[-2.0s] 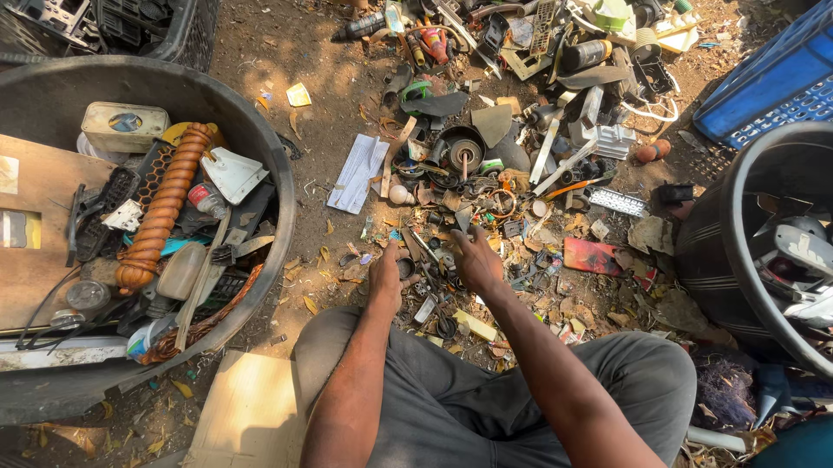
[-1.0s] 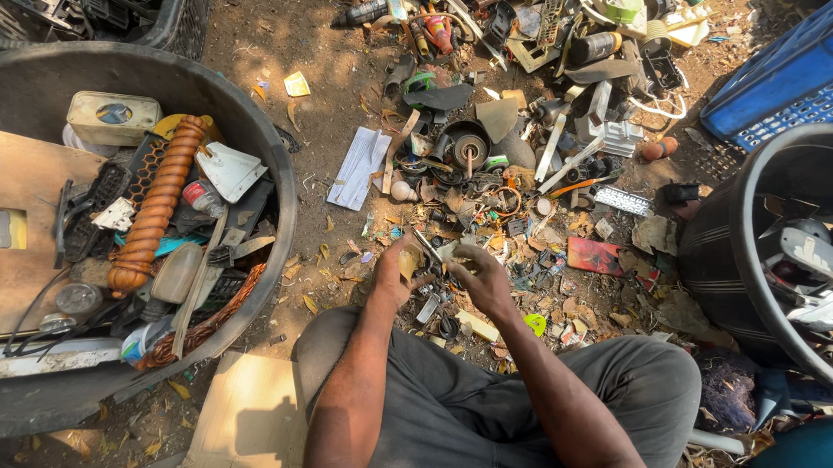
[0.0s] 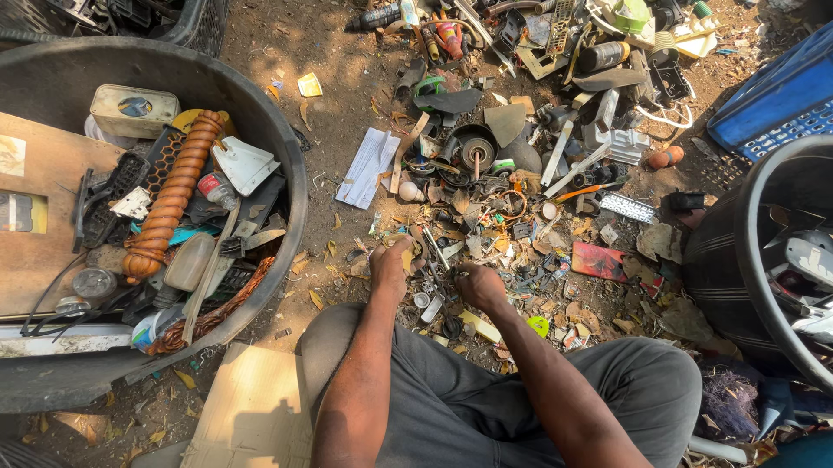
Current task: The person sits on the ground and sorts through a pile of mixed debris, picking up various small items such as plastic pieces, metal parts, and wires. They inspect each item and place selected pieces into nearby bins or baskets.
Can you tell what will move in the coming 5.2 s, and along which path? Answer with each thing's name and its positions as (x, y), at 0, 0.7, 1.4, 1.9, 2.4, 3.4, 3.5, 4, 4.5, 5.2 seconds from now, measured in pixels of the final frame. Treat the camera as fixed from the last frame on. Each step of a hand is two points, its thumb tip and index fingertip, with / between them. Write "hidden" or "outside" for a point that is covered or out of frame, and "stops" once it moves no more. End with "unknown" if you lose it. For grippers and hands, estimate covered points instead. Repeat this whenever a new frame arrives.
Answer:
thin white pen-like stick: (436, 248) (436, 248) (407, 268) (392, 261) (392, 257) (390, 259) (395, 257) (372, 255) (367, 251) (382, 248)
tan yellow plastic fragment: (406, 257) (411, 268) (405, 259) (399, 254) (401, 250) (397, 248) (402, 246) (388, 254) (390, 260) (416, 255)
left hand: (408, 237)/(407, 236) (410, 237)/(412, 234) (395, 233)/(403, 237) (389, 236)/(389, 231) (392, 231)/(389, 227) (389, 231)/(386, 227) (395, 230)/(396, 232) (371, 232)/(370, 233) (365, 232)/(371, 227) (398, 239)/(395, 225)
right hand: (461, 278)/(458, 273) (463, 258)/(463, 266) (480, 277)/(465, 268) (439, 279)/(443, 280) (473, 277)/(471, 281) (450, 275)/(450, 272) (477, 269)/(470, 272) (413, 267)/(419, 266) (435, 260)/(438, 259) (432, 238)/(438, 233)

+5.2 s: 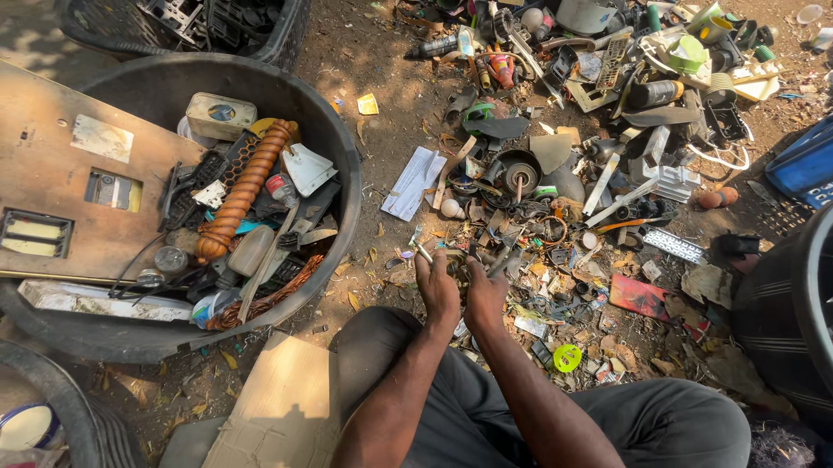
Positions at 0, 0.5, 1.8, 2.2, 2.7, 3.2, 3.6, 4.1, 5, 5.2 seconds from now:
white rectangular plastic block: hidden hidden (526, 306) (468, 280) (171, 314) stops
thin white pen-like stick: (424, 254) (205, 206) stops
tan yellow plastic fragment: (454, 265) (186, 304) stops
round black cap: hidden hidden hidden hidden hidden hidden hidden (522, 304) (478, 278) (459, 270)
left hand: (437, 251)/(436, 237) (299, 264)/(307, 243) (463, 271)/(464, 264) (472, 259)/(470, 258) (435, 244)/(433, 243) (413, 239)/(413, 238) (375, 236)/(377, 237) (408, 259)/(400, 260) (467, 244)/(477, 265) (464, 247)/(464, 253)
right hand: (470, 254)/(476, 250) (426, 266)/(430, 252) (521, 300)/(520, 286) (516, 289)/(525, 275) (458, 294)/(464, 290) (497, 306)/(505, 292) (471, 333)/(466, 309) (527, 301)/(524, 296) (500, 259)/(499, 261) (575, 278)/(587, 279)

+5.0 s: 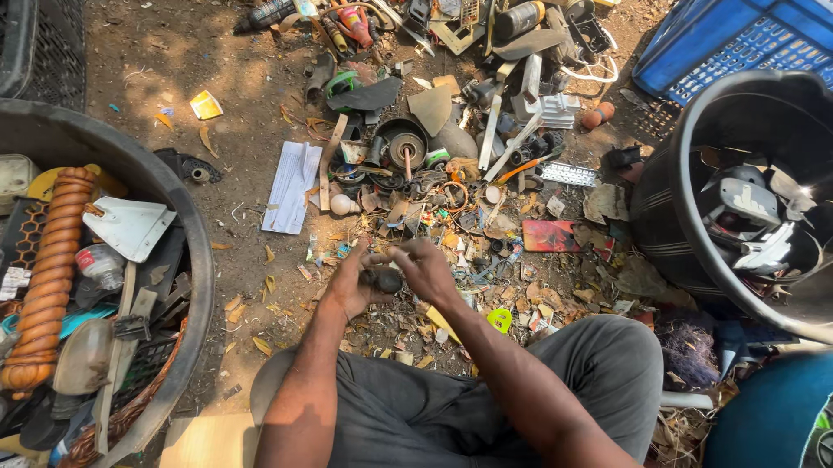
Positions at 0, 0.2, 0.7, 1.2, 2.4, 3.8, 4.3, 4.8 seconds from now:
grey spoked plastic wheel: hidden hidden hidden hidden (400, 151) (400, 151) (390, 149) (355, 226)
thin pink rod: (407, 164) (407, 164) (407, 164) (407, 164) (409, 224) hidden (408, 283) (408, 283)
round black cap: (387, 279) (366, 276) (362, 273) (367, 266) (364, 264) (369, 254) (364, 248) hidden
small black knob: hidden hidden hidden (428, 231) (342, 245) (340, 248) (329, 241) (315, 254)
left hand: (364, 249)/(383, 266) (364, 252)/(366, 256) (351, 246)/(360, 259) (349, 238)/(362, 251) (360, 242)/(360, 247) (363, 248)/(361, 241) (354, 239)/(351, 237) (332, 240)/(349, 244)
right hand: (404, 254)/(405, 254) (484, 245)/(495, 242) (379, 231)/(382, 230) (426, 261)/(430, 242) (411, 237)/(421, 242) (375, 271)/(376, 234) (395, 161)/(421, 145) (375, 255)/(364, 236)

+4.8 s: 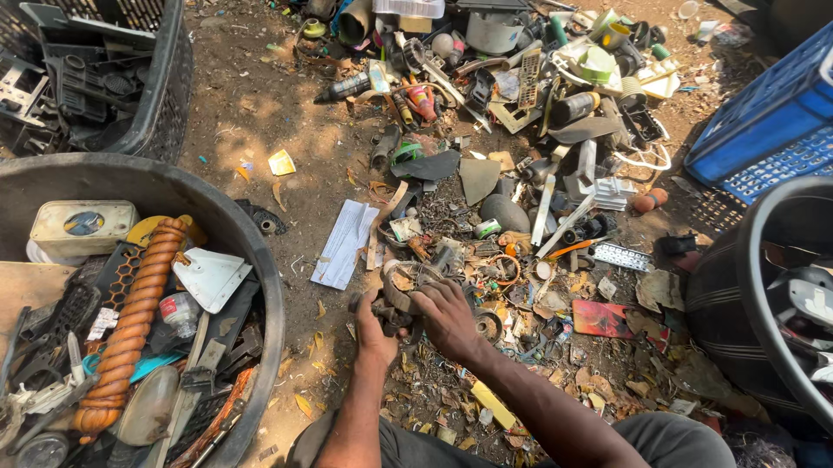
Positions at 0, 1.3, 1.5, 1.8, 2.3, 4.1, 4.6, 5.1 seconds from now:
grey spoked plastic wheel: (406, 283) (411, 283) (417, 281) (464, 318) hidden outside stops
oval side mirror with dark housing: (504, 214) (496, 236) (488, 261) (503, 338) outside outside hidden hidden
round brown disc with hub: (487, 326) (487, 326) (487, 326) (487, 326) (487, 326) (487, 326) (487, 326) (431, 347)
small black knob: (357, 303) (369, 292) (376, 288) (428, 319) hidden hidden hidden hidden
left hand: (375, 291)/(390, 295) (404, 295)/(391, 309) (411, 295)/(402, 308) (460, 337)/(453, 333) outside (444, 373)/(440, 361) (483, 343)/(458, 313) (426, 341)/(419, 330)
right hand: (419, 312)/(412, 293) (505, 245)/(511, 231) (495, 275)/(499, 274) (505, 356)/(508, 349) outside unknown

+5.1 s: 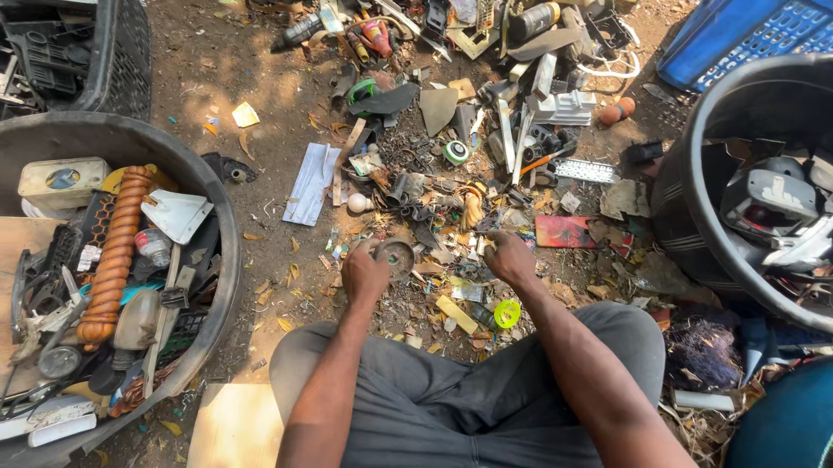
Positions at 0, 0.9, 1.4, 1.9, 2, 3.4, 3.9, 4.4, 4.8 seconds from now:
round brown disc with hub: (393, 259) (384, 240) (412, 248) (475, 245) (495, 237) hidden hidden hidden hidden
flat light grey strip: hidden hidden hidden hidden hidden hidden hidden (435, 197) (441, 173)
curved black plastic part: hidden hidden hidden hidden hidden (396, 251) (368, 213) stops
left hand: (384, 251)/(378, 242) (371, 224)/(377, 217) (414, 249)/(415, 229) (441, 258)/(439, 231) (411, 237)/(394, 221) (386, 236)/(389, 236) (377, 233)/(366, 227) (376, 230)/(361, 225) (372, 224)/(372, 225)
right hand: (491, 247)/(494, 238) (430, 242)/(425, 241) (469, 261)/(476, 261) (492, 242)/(486, 236) (507, 237)/(505, 229) (425, 211)/(425, 202) (447, 172)/(453, 157) (450, 215)/(444, 190) (444, 185)/(448, 189)

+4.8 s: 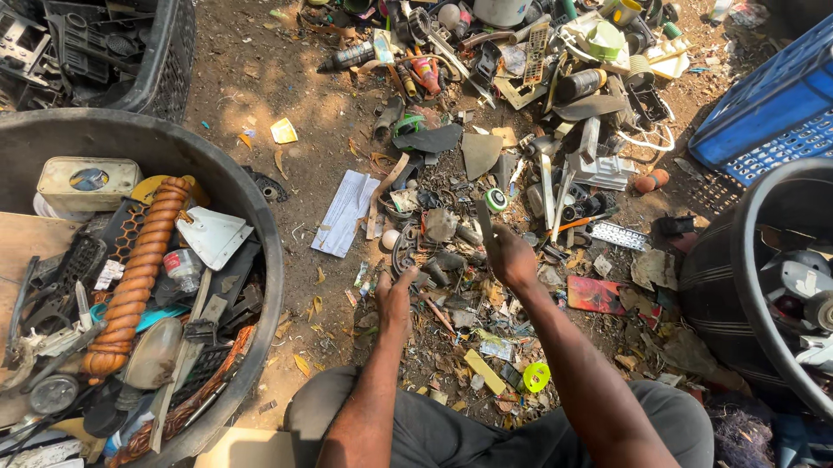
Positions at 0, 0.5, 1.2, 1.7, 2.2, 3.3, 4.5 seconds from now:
flat light grey strip: (485, 226) (408, 283) (388, 289) (413, 288) (400, 282) (384, 291) (413, 297)
curved black plastic part: (404, 254) (406, 252) (381, 253) (406, 252) (392, 246) (371, 261) (413, 268)
short black tube: (436, 274) (436, 274) (436, 274) (436, 274) (436, 274) (676, 342) hidden
left hand: (412, 271)/(409, 270) (417, 262)/(412, 271) (387, 268)/(384, 272) (422, 273)/(406, 259) (397, 265)/(396, 255) (380, 276)/(372, 265) (416, 283)/(410, 273)
right hand: (488, 239)/(490, 242) (440, 295)/(445, 278) (463, 234)/(463, 249) (463, 261)/(460, 262) (486, 213)/(488, 212) (664, 350)/(662, 337) (587, 291)/(590, 281)

